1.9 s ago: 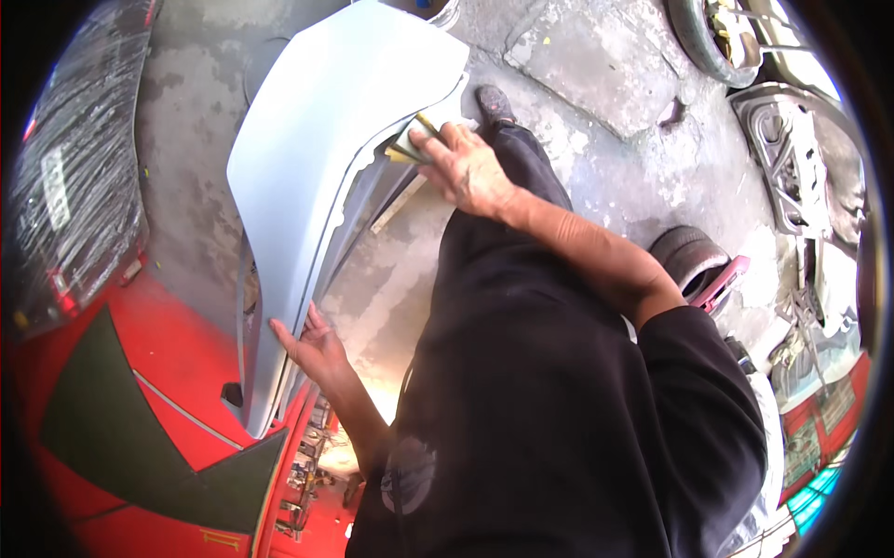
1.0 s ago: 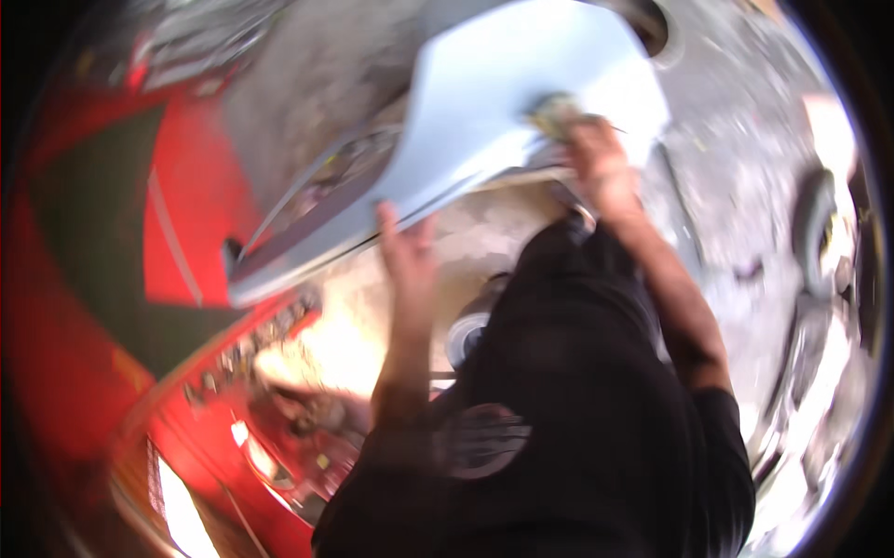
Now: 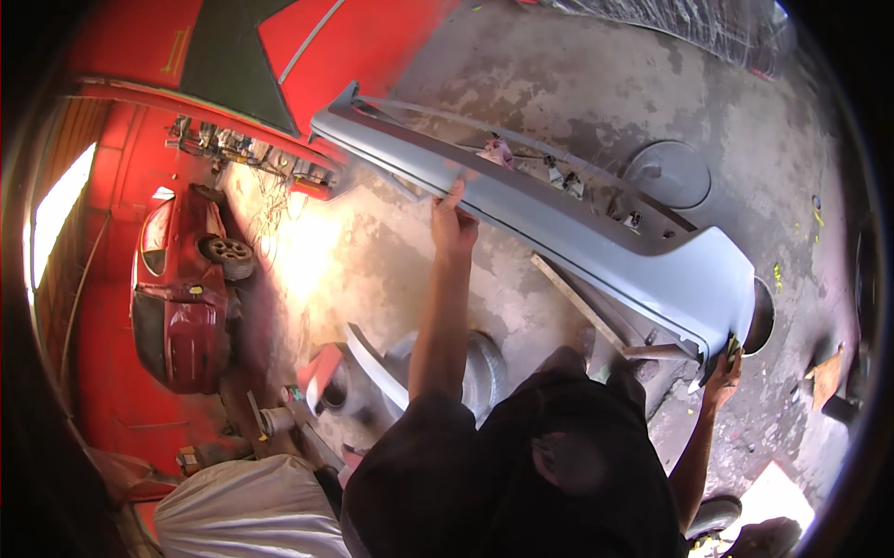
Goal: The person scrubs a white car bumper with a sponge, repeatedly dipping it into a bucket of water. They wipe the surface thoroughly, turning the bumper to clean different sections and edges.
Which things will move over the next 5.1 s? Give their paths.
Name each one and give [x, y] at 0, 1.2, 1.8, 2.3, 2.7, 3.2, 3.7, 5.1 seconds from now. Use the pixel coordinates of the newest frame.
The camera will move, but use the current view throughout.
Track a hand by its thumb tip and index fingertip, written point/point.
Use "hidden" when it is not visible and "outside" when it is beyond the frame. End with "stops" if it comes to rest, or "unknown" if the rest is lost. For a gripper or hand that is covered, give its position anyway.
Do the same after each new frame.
yellow-green sanding sponge: [732, 350] [739, 323] [694, 265] [653, 264] [648, 258] [612, 270] [662, 244] [614, 262]
left hand: [458, 181]/[453, 162] [503, 236]/[528, 222] [575, 267]/[578, 254] [588, 267]/[596, 260] [584, 281]/[586, 269] [593, 285]/[594, 270] [604, 294]/[603, 282] [582, 271]/[589, 262]
right hand: [723, 355]/[737, 349] [733, 339]/[746, 326] [689, 288]/[699, 263] [663, 290]/[664, 262] [649, 290]/[651, 260] [637, 294]/[629, 262] [663, 265]/[653, 237] [627, 293]/[628, 257]

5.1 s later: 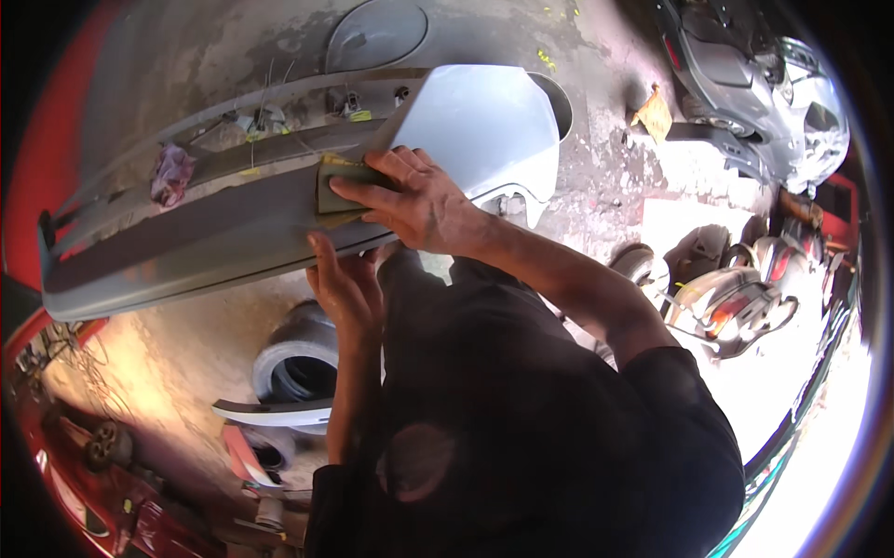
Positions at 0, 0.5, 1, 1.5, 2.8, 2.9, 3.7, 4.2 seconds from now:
yellow-green sanding sponge: [348, 187] [443, 103] [504, 79] [511, 72] [464, 129] [432, 149] [522, 118] [518, 144]
left hand: [317, 233]/[321, 207] [306, 234]/[304, 215] [300, 232]/[301, 215] [294, 237]/[290, 220] [288, 221]/[290, 209] [288, 218]/[291, 207] [279, 224]/[279, 213] [265, 240]/[268, 231]
right hand: [388, 204]/[359, 171] [454, 134]/[446, 105] [492, 100]/[492, 76] [497, 96]/[496, 70] [512, 135]/[519, 110] [508, 133]/[515, 108] [523, 133]/[531, 123] [512, 162]/[531, 134]

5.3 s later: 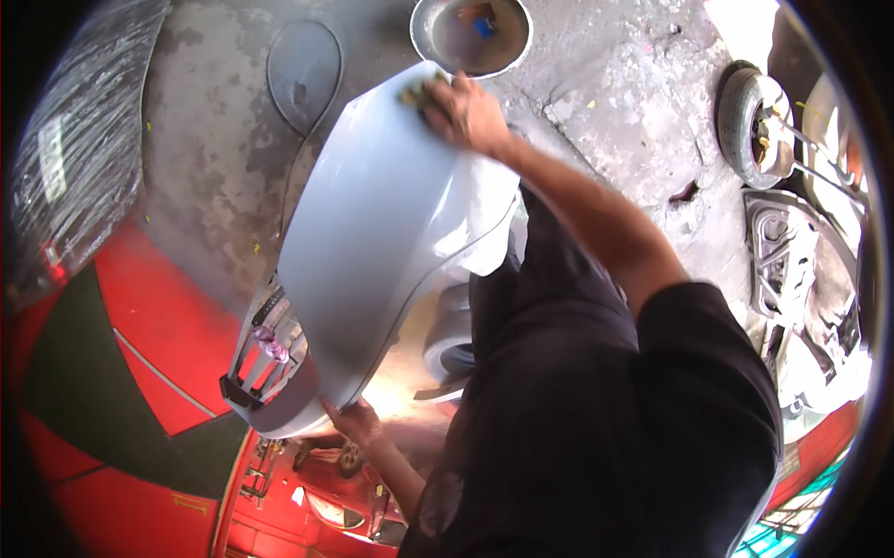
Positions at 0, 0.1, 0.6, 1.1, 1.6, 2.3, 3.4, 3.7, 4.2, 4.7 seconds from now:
yellow-green sanding sponge: [422, 95] [427, 167] [400, 170] [478, 105] [488, 121] [514, 136] [520, 168] [472, 182] [506, 157] [417, 248]
left hand: [318, 398]/[324, 382] [319, 396]/[326, 380] [320, 395]/[324, 377] [310, 391]/[313, 372] [305, 390]/[313, 372] [304, 389]/[316, 368] [302, 385]/[306, 365] [309, 387]/[307, 369] [307, 384]/[312, 365] [316, 402]/[316, 370]
right hand: [430, 115]/[430, 86] [441, 183]/[426, 148] [422, 192]/[403, 162] [475, 140]/[479, 108] [486, 139]/[499, 114] [513, 144]/[519, 134] [513, 179]/[528, 166] [469, 208]/[481, 178] [516, 172]/[511, 150] [446, 252]/[410, 252]

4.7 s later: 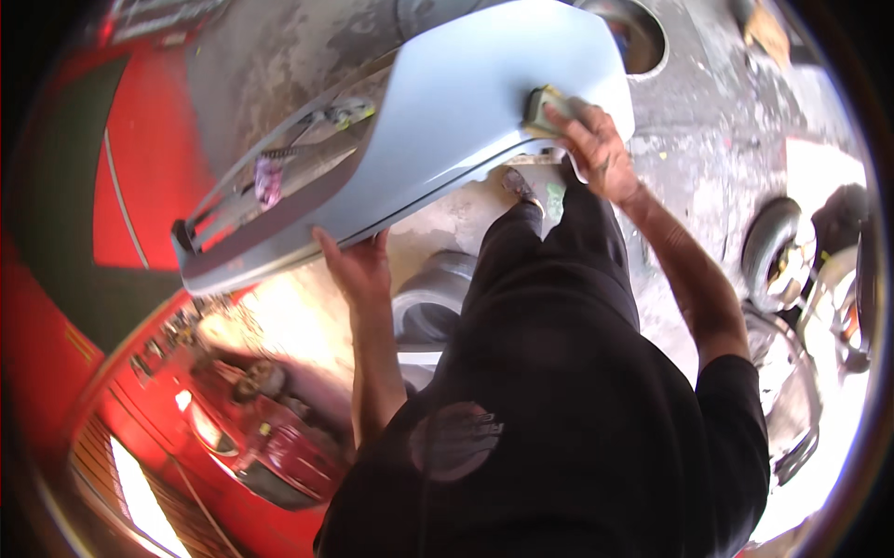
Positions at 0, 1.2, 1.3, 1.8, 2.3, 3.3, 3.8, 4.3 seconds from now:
yellow-green sanding sponge: [550, 113] [298, 248] [316, 236] [302, 247] [273, 243] [641, 101] [648, 90] [678, 47]
round metal bucket: [631, 38] [631, 38] [631, 38] [631, 38] [631, 38] [631, 38] [646, 20] outside
left hand: [312, 232]/[331, 203] [315, 260]/[323, 217] [322, 259]/[330, 221] [312, 269]/[320, 229] [310, 261]/[320, 229] [301, 271]/[316, 260] unknown
right hand: [568, 135]/[548, 107] [323, 252]/[294, 249] [343, 235]/[309, 237] [326, 249]/[293, 250] [302, 253]/[264, 240] [651, 96]/[636, 95] [656, 86]/[642, 80] [687, 40]/[669, 37]

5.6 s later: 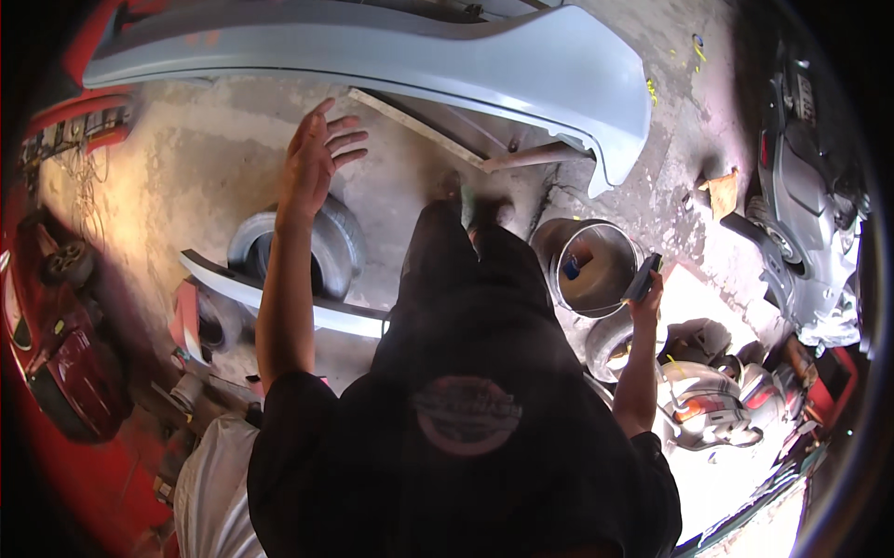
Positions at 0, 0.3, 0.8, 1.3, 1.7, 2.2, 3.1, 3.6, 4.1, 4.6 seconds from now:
yellow-green sanding sponge: [643, 279] [591, 276] [443, 219] [304, 136] [253, 114] [234, 123] [305, 95] [325, 112] [328, 102] [332, 109]
round metal bucket: [591, 268] [538, 286] [388, 234] [232, 150] [201, 133] [191, 118] [267, 112] stops
left hand: [316, 115]/[337, 108] [354, 270]/[356, 269] [322, 279]/[330, 277] [270, 300]/[281, 297] [331, 362]/[343, 360] [275, 270]/[290, 269] [266, 119]/[271, 117] [311, 115]/[313, 118] [318, 115]/[320, 116] [318, 117]/[322, 117]
right hand: [655, 273]/[645, 270] [590, 284]/[581, 279] [436, 218]/[440, 215] [292, 129]/[305, 128] [244, 112]/[252, 110] [226, 118]/[236, 118] [296, 97]/[306, 86] [312, 115]/[324, 105] [316, 98]/[328, 93] [318, 103]/[330, 106]

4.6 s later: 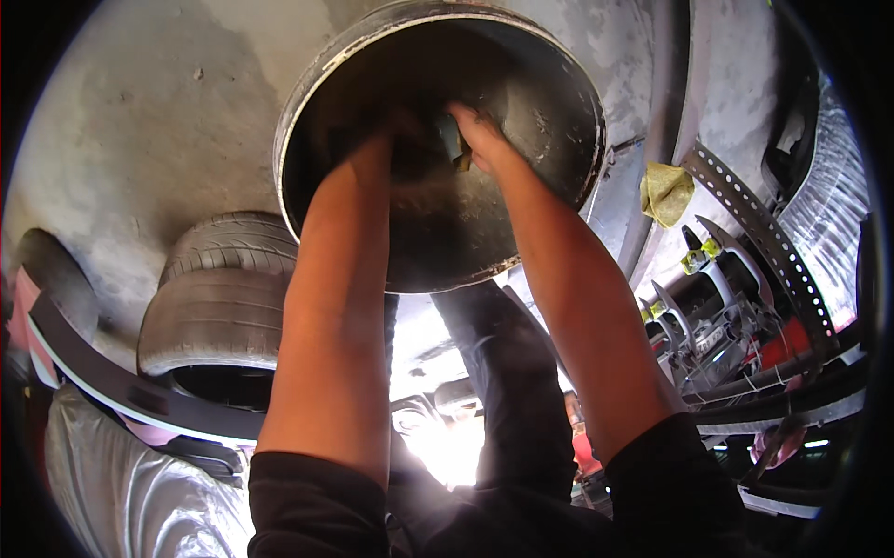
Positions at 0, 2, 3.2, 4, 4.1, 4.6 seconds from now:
yellow-green sanding sponge: [455, 139] [467, 204] [504, 205] outside outside outside
small yellow sanding block: hidden hidden [445, 138] outside outside outside
left hand: [414, 116]/[411, 110] [433, 132]/[431, 128] [433, 158]/[432, 149] outside outside outside
right hand: [446, 105]/[447, 116] [459, 232]/[481, 181] [503, 203]/[525, 173] outside outside outside

